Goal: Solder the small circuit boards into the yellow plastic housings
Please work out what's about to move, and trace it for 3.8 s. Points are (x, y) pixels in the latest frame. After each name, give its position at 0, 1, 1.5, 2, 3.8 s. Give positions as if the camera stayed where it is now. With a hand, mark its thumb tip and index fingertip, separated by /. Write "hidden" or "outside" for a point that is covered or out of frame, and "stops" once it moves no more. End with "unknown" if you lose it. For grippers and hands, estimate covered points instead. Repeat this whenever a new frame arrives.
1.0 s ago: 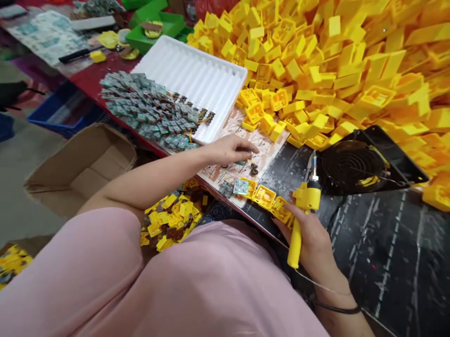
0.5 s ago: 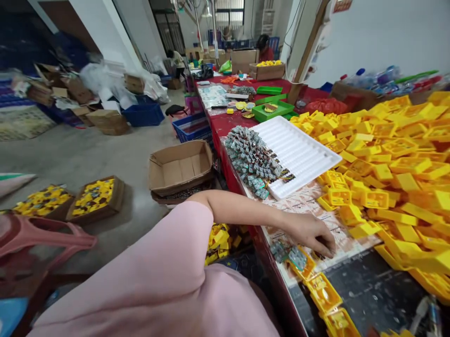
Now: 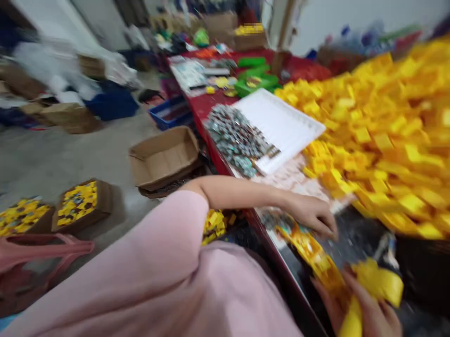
yellow soldering iron: (366, 295) outside outside outside outside
left hand: (325, 236)/(327, 243) (309, 237)/(306, 239) (317, 249)/(305, 245) (314, 250)/(303, 246) (311, 249)/(304, 245)

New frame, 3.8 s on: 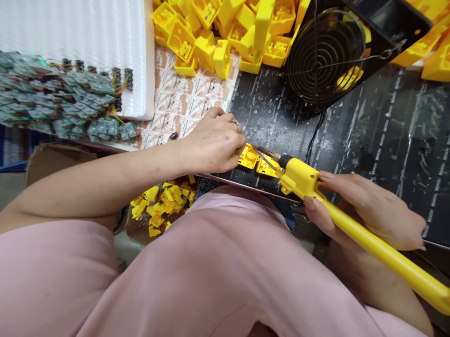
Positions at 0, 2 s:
yellow soldering iron: (337, 215) (302, 163)
left hand: (234, 153)/(231, 154) (142, 99)/(142, 108)
right hand: (302, 193)/(312, 168) (277, 173)/(280, 151)

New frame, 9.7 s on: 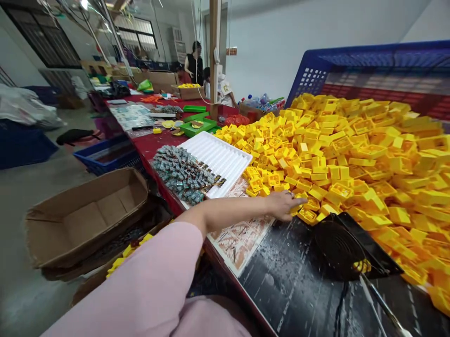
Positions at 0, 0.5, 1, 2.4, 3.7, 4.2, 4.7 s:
yellow soldering iron: hidden hidden hidden (340, 305) (315, 299) (314, 300) (332, 310)
yellow plastic housing: (299, 201) (289, 280) (296, 295) (313, 304) hidden (306, 314) (313, 313)
yellow plastic housing: hidden hidden hidden (273, 278) (288, 289) (284, 285) (289, 284)
yellow plastic housing: hidden (265, 228) (265, 228) (266, 237) (258, 266) stops
yellow plastic housing: hidden (248, 208) (248, 208) (248, 208) (247, 224) (242, 253) (249, 253)
left hand: (293, 216)/(306, 201) (279, 279)/(298, 284) (277, 289)/(294, 279) (261, 238)/(270, 227) (247, 225)/(250, 215) (233, 255)/(243, 245) (216, 185)/(218, 180)

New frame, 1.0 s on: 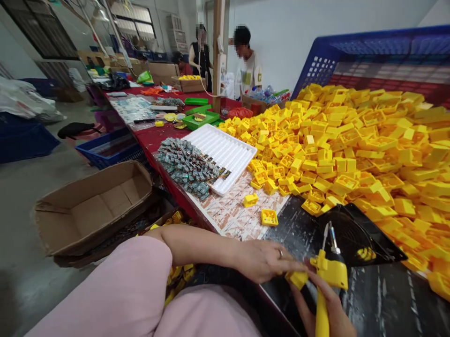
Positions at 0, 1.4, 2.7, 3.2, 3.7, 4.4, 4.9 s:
yellow soldering iron: hidden (341, 286) (317, 281) (315, 282) (334, 290) (281, 243) (283, 249)
yellow plastic housing: (298, 278) (315, 286) hidden (308, 295) (314, 294) (320, 296) (320, 296)
yellow plastic housing: hidden (276, 263) (292, 272) (287, 269) (293, 267) stops
yellow plastic housing: (269, 217) (270, 225) (263, 251) (263, 251) (263, 251) (265, 249) (271, 256)
yellow plastic housing: (250, 199) (250, 199) (251, 213) (247, 240) (254, 240) stops
bunch of small wired circuit boards: hidden hidden hidden hidden hidden (251, 194) (267, 217)
left hand: (280, 273)/(296, 264) (264, 227)/(273, 217) (250, 215)/(253, 206) (237, 243)/(246, 233) (219, 176)/(221, 171) (255, 182)/(251, 183) (245, 184)/(246, 186)

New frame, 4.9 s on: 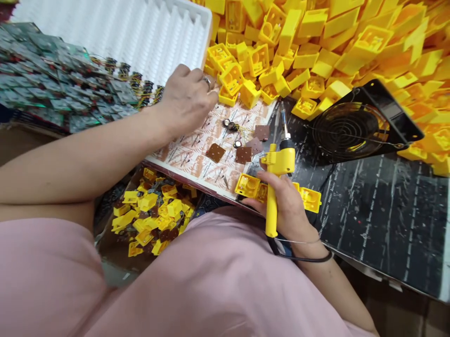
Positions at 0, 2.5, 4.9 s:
yellow soldering iron: (276, 178) (321, 260) (311, 248)
left hand: (209, 103)/(213, 107) (232, 182)/(228, 184) (236, 168)/(232, 171)
right hand: (249, 194)/(258, 174) (289, 234)/(292, 237) (280, 223)/(284, 227)

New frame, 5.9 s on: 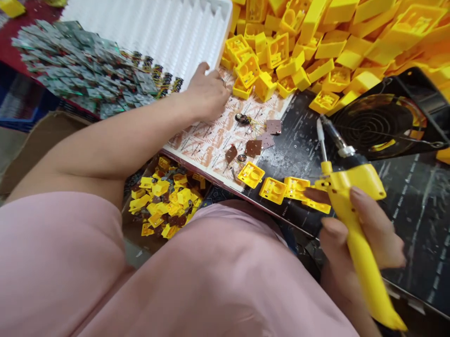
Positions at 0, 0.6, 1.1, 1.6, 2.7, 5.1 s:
yellow soldering iron: (354, 220) (298, 187) (398, 237) (399, 236) hidden (356, 265)
yellow plastic housing: (273, 190) (264, 181) stops
left hand: (233, 107)/(225, 107) (240, 153)/(240, 156) (234, 150)/(236, 150) (242, 158)/(244, 161) (251, 175)/(246, 179) (259, 170)/(255, 174)
right hand: (318, 210)/(356, 192) (263, 189)/(272, 175) (387, 217)/(407, 201) (399, 221)/(404, 206) unknown

